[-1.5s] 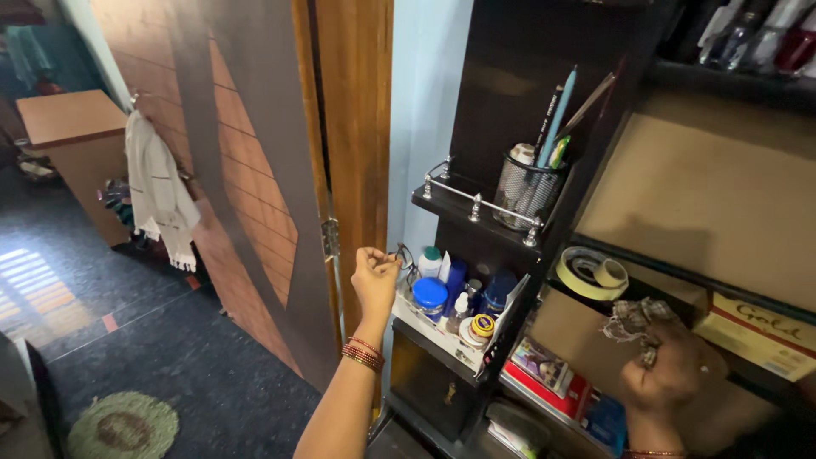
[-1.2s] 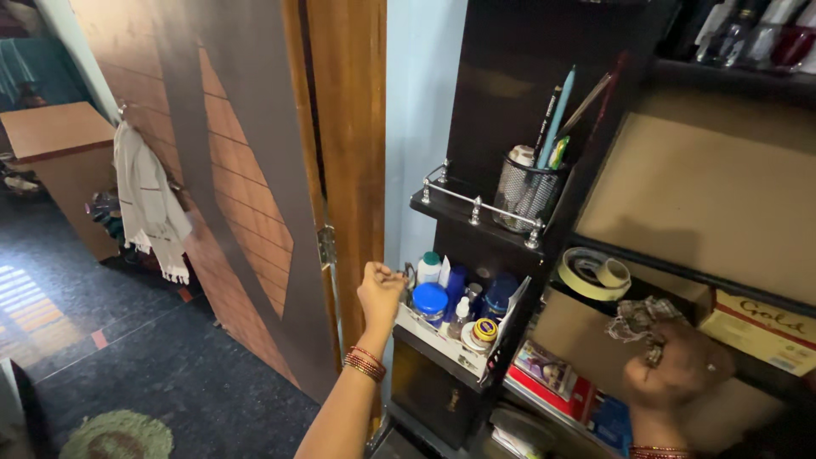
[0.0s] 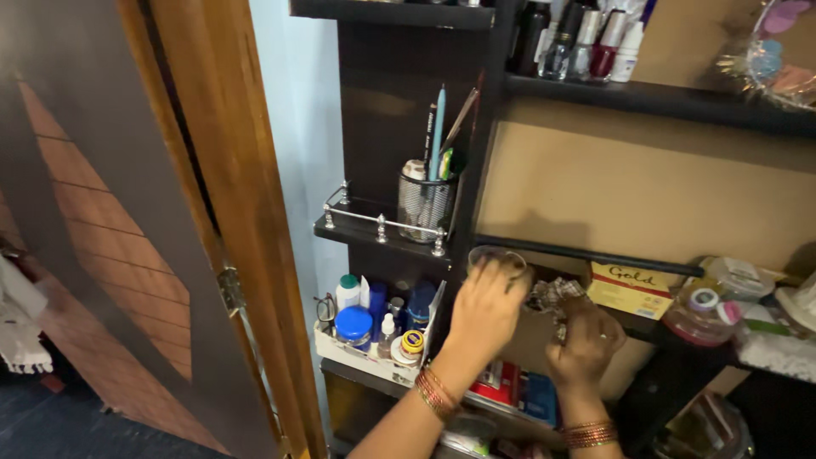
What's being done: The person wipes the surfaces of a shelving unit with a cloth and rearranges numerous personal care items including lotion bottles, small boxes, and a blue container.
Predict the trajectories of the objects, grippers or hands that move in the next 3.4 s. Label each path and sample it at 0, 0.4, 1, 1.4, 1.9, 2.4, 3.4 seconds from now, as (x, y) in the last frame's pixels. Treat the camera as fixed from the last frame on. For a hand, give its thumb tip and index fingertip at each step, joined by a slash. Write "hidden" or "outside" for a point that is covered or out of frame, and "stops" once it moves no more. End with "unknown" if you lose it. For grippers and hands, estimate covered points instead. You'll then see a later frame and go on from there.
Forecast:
checked cloth: (555, 296) (555, 299) (561, 298) (565, 300) (578, 313) (632, 290) (615, 327)
large yellow masking tape roll: (493, 264) (514, 271) (496, 263) (507, 277) stops
left hand: (516, 298)/(525, 273) (508, 272)/(506, 264) (533, 279)/(527, 252) (551, 323)/(549, 298) (548, 323)/(552, 300) (546, 327)/(552, 303) (589, 275)/(599, 263)
right hand: (555, 331)/(566, 303) (563, 324)/(566, 302) (557, 316)/(565, 301) (558, 317)/(566, 304) (591, 349)/(592, 319) (645, 325)/(646, 290) (615, 347)/(628, 331)

